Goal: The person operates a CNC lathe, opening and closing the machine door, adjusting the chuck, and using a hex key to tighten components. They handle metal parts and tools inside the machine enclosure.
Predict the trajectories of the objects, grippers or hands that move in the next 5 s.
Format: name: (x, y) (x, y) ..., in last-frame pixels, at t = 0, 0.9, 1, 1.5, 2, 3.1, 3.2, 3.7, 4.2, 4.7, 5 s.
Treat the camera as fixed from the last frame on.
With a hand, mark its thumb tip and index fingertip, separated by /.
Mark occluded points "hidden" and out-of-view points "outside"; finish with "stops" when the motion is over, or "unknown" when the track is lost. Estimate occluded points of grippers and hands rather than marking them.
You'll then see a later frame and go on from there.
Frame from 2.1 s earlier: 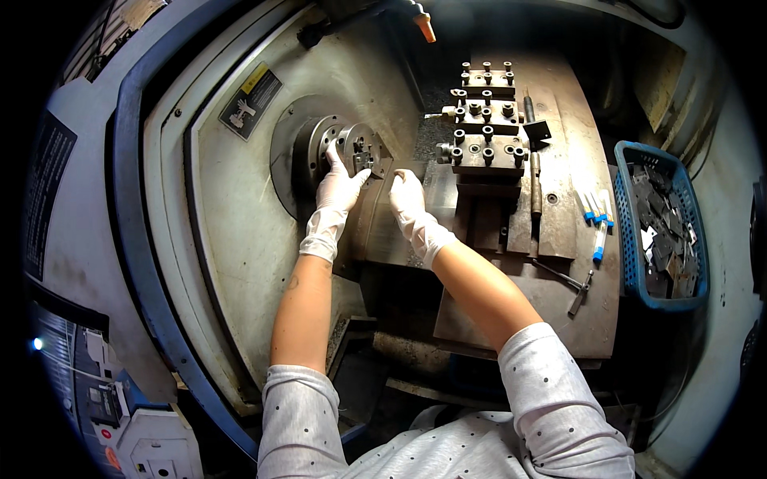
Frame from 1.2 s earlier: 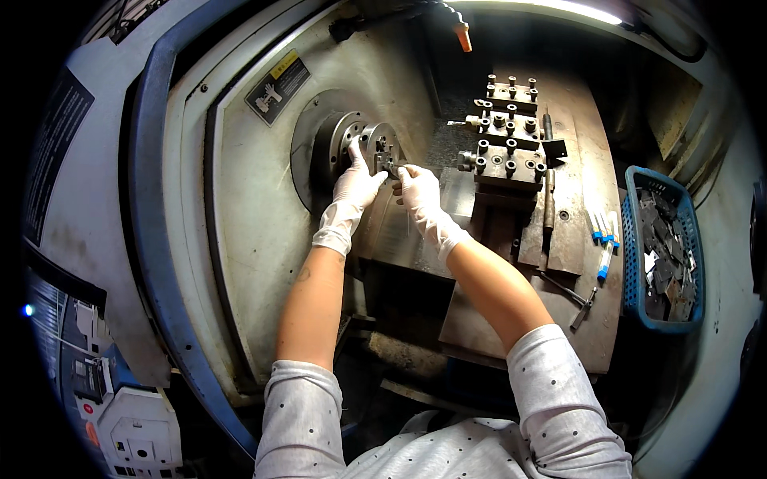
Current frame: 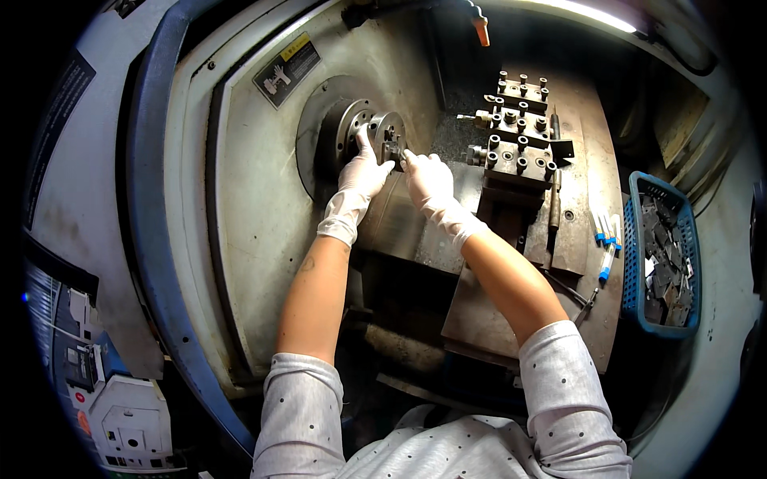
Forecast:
L-shaped steel hex key: (404, 159) (387, 189) (391, 154) (396, 119) (413, 109) (400, 108) (380, 188) (410, 173) (407, 189) (402, 189) (403, 194)
right hand: (408, 164)/(410, 156) (404, 154)/(404, 148) (407, 152)/(402, 144) (399, 149)/(400, 150) (401, 133)/(399, 144) (403, 119)/(404, 119) (389, 153)/(389, 145) (403, 185)/(408, 185) (408, 171)/(408, 174) (403, 174)/(401, 175) (401, 181)/(400, 184)

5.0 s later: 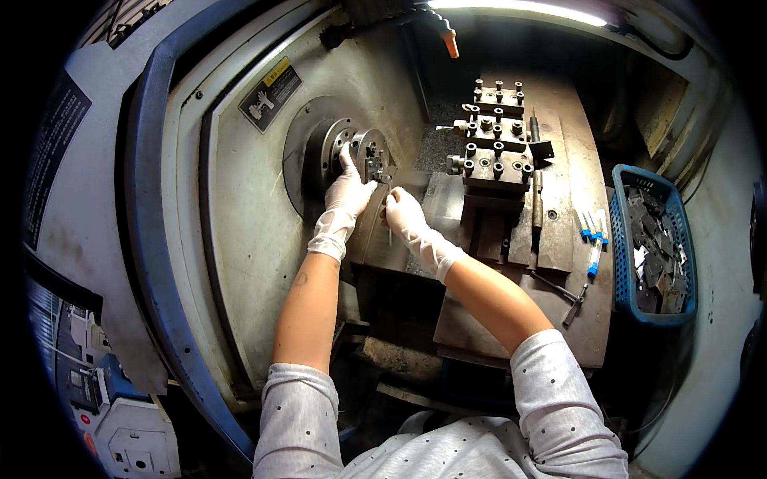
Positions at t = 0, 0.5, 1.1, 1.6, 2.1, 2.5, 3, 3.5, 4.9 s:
L-shaped steel hex key: (389, 208) (393, 202) (389, 206) (383, 203) (393, 200) (390, 201) (391, 198) (389, 204) (378, 241)
right hand: (386, 195)/(386, 198) (387, 191)/(385, 194) (386, 192)/(384, 196) (383, 191)/(376, 199) (391, 188)/(390, 187) (388, 185)/(388, 186) (389, 188)/(389, 185) (387, 196)/(387, 194) (383, 228)/(376, 233)

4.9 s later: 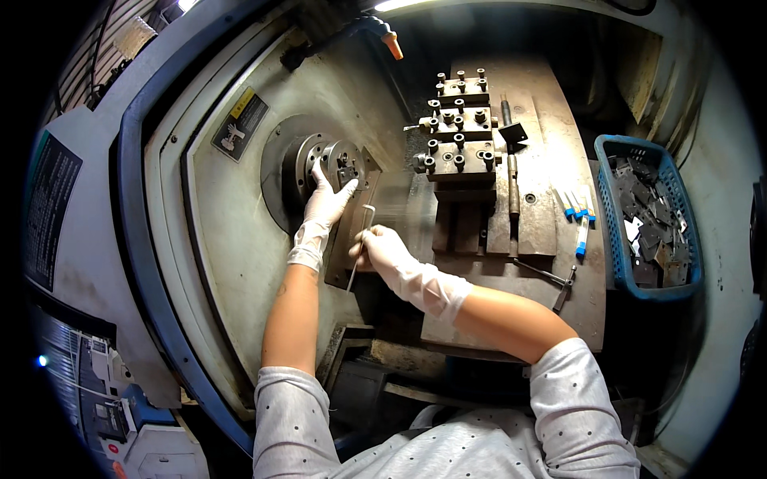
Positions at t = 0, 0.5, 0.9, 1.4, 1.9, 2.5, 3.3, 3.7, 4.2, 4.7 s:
L-shaped steel hex key: (361, 245) (438, 308) (493, 344) (593, 352) (585, 362) (572, 369) (573, 364) (569, 366) (550, 374) (554, 380)
small dark metal plate: (348, 176) (347, 175) (349, 178) (367, 171) (375, 170) (375, 169) (373, 175) (372, 179) (370, 189) (370, 190)
left hand: (355, 185)/(314, 159) (353, 183)/(313, 155) (356, 187)/(313, 169) (371, 178)/(378, 179) (378, 179)/(379, 175) (380, 175)/(381, 175) (372, 188)/(374, 173) (369, 189)/(366, 174) (365, 199)/(369, 186) (363, 204)/(371, 197)
right hand: (364, 233)/(358, 238) (440, 296)/(431, 305) (505, 320)/(495, 323) (611, 334)/(599, 336) (601, 342)/(590, 343) (587, 351)/(574, 350) (585, 348)/(574, 349) (580, 350)/(570, 351) (569, 351)/(557, 352) (573, 357)/(561, 358)

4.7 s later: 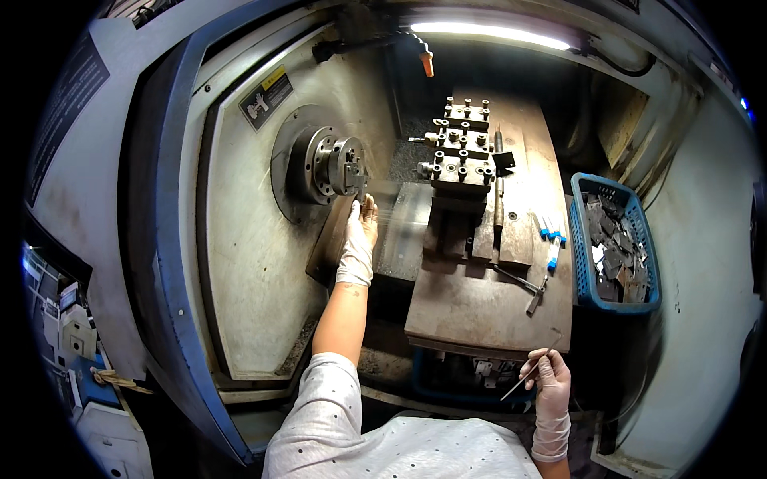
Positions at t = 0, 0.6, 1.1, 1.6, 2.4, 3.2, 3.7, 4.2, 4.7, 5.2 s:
L-shaped steel hex key: (527, 375) (522, 362) (525, 362) (389, 258) (366, 187) (360, 201) (360, 197) (345, 216) (356, 204) (365, 204)
small dark metal plate: (362, 192) (361, 184) (354, 179) (356, 172) (356, 171) (356, 169) (355, 169) (351, 168) (366, 157) (366, 157)
left hand: (353, 203)/(362, 199) (351, 196)/(353, 197) (349, 187)/(335, 196) (356, 182)/(332, 147) (356, 182)/(334, 147) (356, 182)/(334, 148) (355, 185)/(335, 149) (352, 184)/(333, 146) (349, 150)/(337, 132) (345, 150)/(345, 137)
right hand: (544, 354)/(533, 355) (534, 349)/(521, 350) (535, 348)/(522, 351) (393, 243)/(387, 236) (370, 187)/(371, 185) (366, 183)/(366, 178) (364, 185)/(364, 183) (355, 179)/(346, 196) (343, 214)/(339, 225) (363, 213)/(359, 223)

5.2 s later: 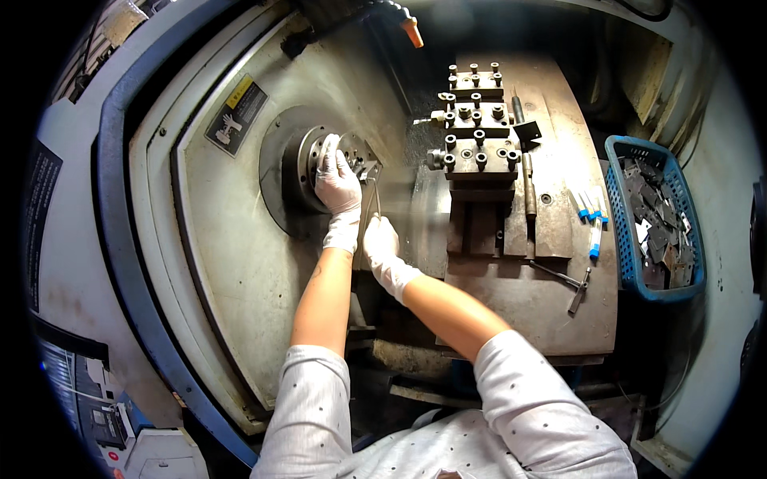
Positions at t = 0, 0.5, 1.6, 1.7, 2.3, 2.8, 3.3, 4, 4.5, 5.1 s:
left hand: (341, 151)/(338, 136) (338, 139)/(335, 130) (334, 154)/(327, 141) (335, 154)/(329, 142) (334, 166)/(322, 154) (341, 142)/(334, 136) (336, 149)/(329, 141) (356, 127)/(353, 128) (344, 155)/(336, 136) (348, 134)/(344, 124)
right hand: (376, 212)/(375, 223) (373, 210)/(365, 231) (365, 201)/(356, 226) (363, 204)/(357, 227) (376, 206)/(379, 223) (361, 201)/(357, 223) (365, 200)/(362, 224) (367, 218)/(370, 231) (363, 226)/(366, 236) (377, 240)/(381, 249)

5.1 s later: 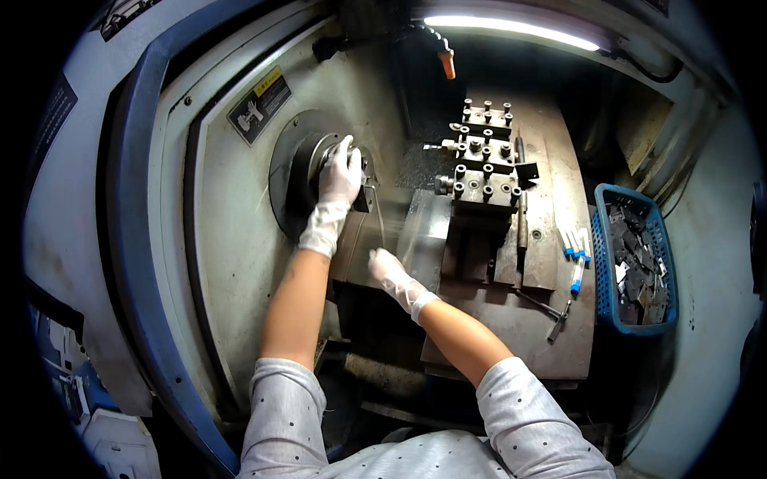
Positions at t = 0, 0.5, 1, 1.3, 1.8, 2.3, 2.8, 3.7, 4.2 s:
L-shaped steel hex key: (379, 219) (384, 186) (387, 171) (371, 191) (373, 191) (382, 159) (383, 194) (368, 187) (373, 200)
left hand: (359, 146)/(354, 135) (352, 161)/(358, 143) (334, 194)/(335, 173) (353, 169)/(342, 152) (355, 150)/(348, 143) (354, 146)/(350, 142) (354, 146)/(350, 141) (353, 144)/(351, 141) (344, 160)/(342, 149)
right hand: (367, 255)/(369, 264) (390, 178)/(382, 185) (377, 201)/(371, 189) (361, 201)/(365, 193) (362, 200)/(368, 191) (361, 206)/(366, 191) (361, 210)/(365, 196) (362, 207)/(366, 193) (366, 210)/(371, 204)

